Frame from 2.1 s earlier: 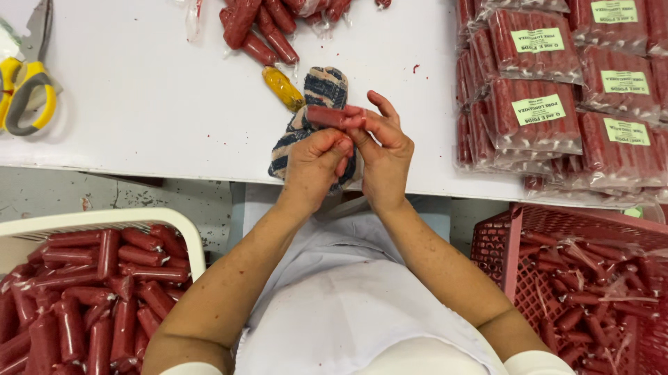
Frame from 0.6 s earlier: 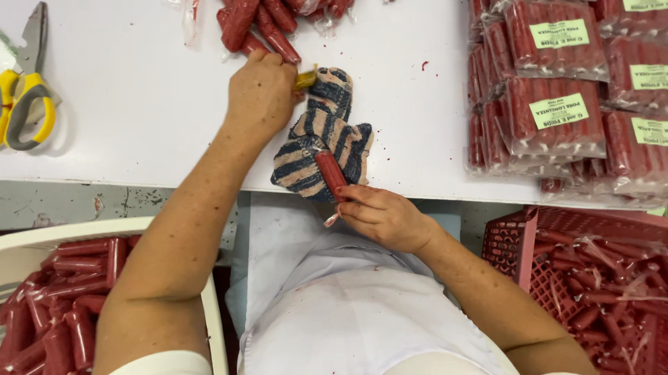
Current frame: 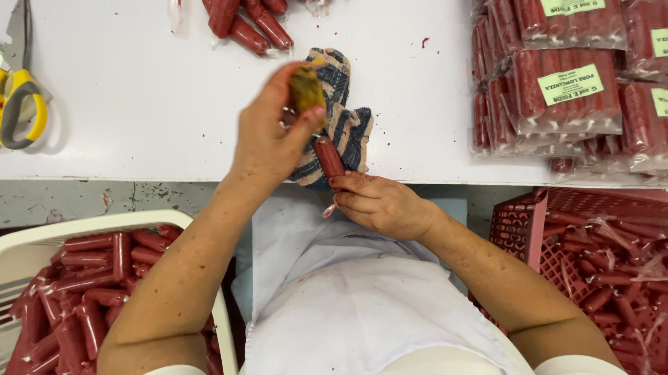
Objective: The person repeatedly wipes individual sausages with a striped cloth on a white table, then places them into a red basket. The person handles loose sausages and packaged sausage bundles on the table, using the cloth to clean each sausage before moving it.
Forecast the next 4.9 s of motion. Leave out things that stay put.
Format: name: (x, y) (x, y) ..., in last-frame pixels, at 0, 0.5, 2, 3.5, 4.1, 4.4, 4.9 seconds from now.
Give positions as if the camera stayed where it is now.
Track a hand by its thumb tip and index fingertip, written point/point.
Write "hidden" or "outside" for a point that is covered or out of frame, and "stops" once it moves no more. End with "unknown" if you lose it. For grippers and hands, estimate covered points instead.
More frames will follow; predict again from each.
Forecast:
yellow-handled pricking tool: (307, 94) (250, 24) (234, 30) stops
red sausage in plastic casing: (330, 160) (331, 158) (465, 201) hidden hidden hidden hidden
red sausage in plastic casing: hidden hidden hidden (366, 155) (362, 265) (349, 128) (341, 142)
left hand: (320, 112)/(307, 68) (291, 52)/outside (359, 32)/(369, 28) (222, 153)/(263, 131) (355, 230)/(355, 236) (370, 157)/(377, 168) (357, 164)/(349, 101)
right hand: (345, 209)/(338, 204) (343, 201)/(332, 202) (471, 193)/(451, 200) (362, 161)/(365, 166) (393, 251)/(392, 252) (366, 140)/(363, 139) (352, 152)/(347, 154)

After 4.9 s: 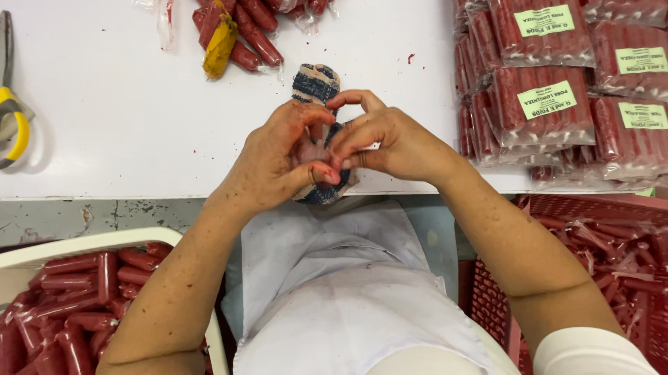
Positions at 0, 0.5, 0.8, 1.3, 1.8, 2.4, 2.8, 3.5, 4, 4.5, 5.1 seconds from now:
red sausage in plastic casing: (326, 158) (365, 118) (357, 146) (348, 148) (334, 254) (342, 163) (333, 178) (344, 168) (357, 174) hidden hidden
red sausage in plastic casing: hidden hidden hidden hidden hidden hidden hidden hidden hidden outside (397, 121)
left hand: (342, 180)/(332, 118) (367, 113)/(372, 108) (345, 64)/(338, 96) (180, 191)/(243, 194) (305, 231)/(309, 233) (331, 168)/(331, 186) (342, 199)/(335, 158) (337, 174)/(326, 165) (366, 180)/(361, 174) outside outside/(417, 9)
right hand: (337, 167)/(331, 169) (373, 125)/(369, 96) (368, 141)/(374, 156) (332, 184)/(319, 188) (343, 252)/(335, 251) (350, 171)/(342, 173) (341, 181)/(331, 188) (329, 177)/(357, 142) (341, 177)/(343, 176) (547, 256)/(538, 249) (408, 67)/(401, 45)

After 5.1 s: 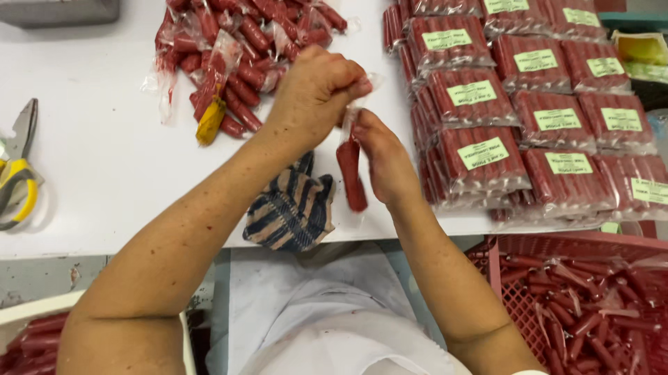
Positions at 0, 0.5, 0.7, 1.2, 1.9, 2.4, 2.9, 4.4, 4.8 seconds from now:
red sausage in plastic casing: (352, 175) (316, 204) (315, 213) (323, 308) (298, 187) (301, 227) (312, 199) hidden hidden
red sausage in plastic casing: (330, 15) (330, 15) (330, 15) (330, 15) (330, 15) (330, 15) (330, 15) (325, 209) (338, 229)
left hand: (372, 84)/(358, 92) (310, 187)/(309, 197) (210, 219)/(234, 217) (292, 303)/(292, 310) (305, 207)/(308, 219) (317, 256)/(300, 215) (302, 207)/(287, 191) (332, 203)/(319, 159) (299, 160)/(308, 187)
right hand: (357, 133)/(351, 117) (333, 205)/(328, 218) (307, 237)/(294, 235) (319, 318)/(317, 319) (306, 202)/(304, 204) (307, 230)/(302, 236) (298, 210)/(312, 191) (323, 187)/(316, 184) (328, 214)/(315, 229)

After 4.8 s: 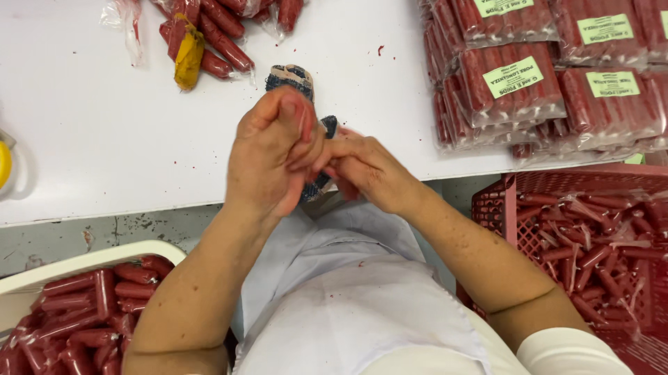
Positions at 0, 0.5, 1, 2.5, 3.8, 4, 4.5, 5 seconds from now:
yellow-handled pricking tool: (188, 58) (188, 58) (188, 58) (267, 112) (246, 76) stops
red sausage in plastic casing: (342, 177) (310, 180) (299, 225) (305, 165) (290, 136) (310, 123) (305, 140) (539, 217)
left hand: (290, 97)/(304, 130) (295, 234)/(305, 236) (312, 202)/(319, 188) (289, 122)/(274, 114) (316, 152)/(291, 136) (304, 140)/(259, 99) (309, 143)/(317, 138) outside
right hand: (330, 162)/(317, 179) (305, 225)/(306, 223) (333, 196)/(328, 191) (327, 199)/(320, 198) (303, 139)/(296, 132) (293, 125)/(303, 96) (286, 151)/(290, 140) (530, 213)/(512, 207)

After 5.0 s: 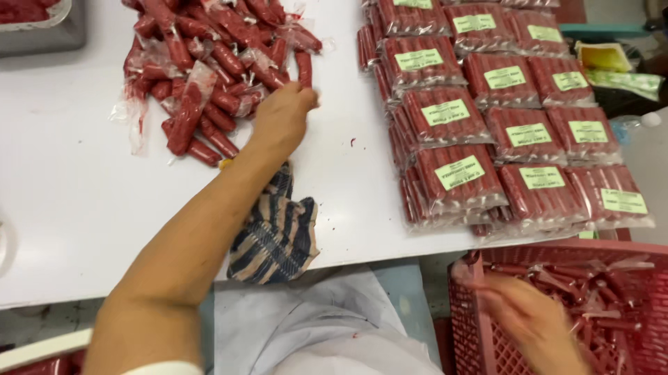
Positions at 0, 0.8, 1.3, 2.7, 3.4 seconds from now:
red sausage in plastic casing: (304, 71) (298, 229) (274, 259) (258, 244) (275, 244)
left hand: (311, 94)/(316, 108) (313, 220)/(304, 184) (228, 261)/(251, 286) (283, 255)/(287, 259) (298, 252)/(270, 224)
right hand: (488, 294)/(474, 286) (312, 207)/(302, 218) (296, 258)/(298, 260) (286, 257)/(286, 261) (282, 241)/(284, 229)

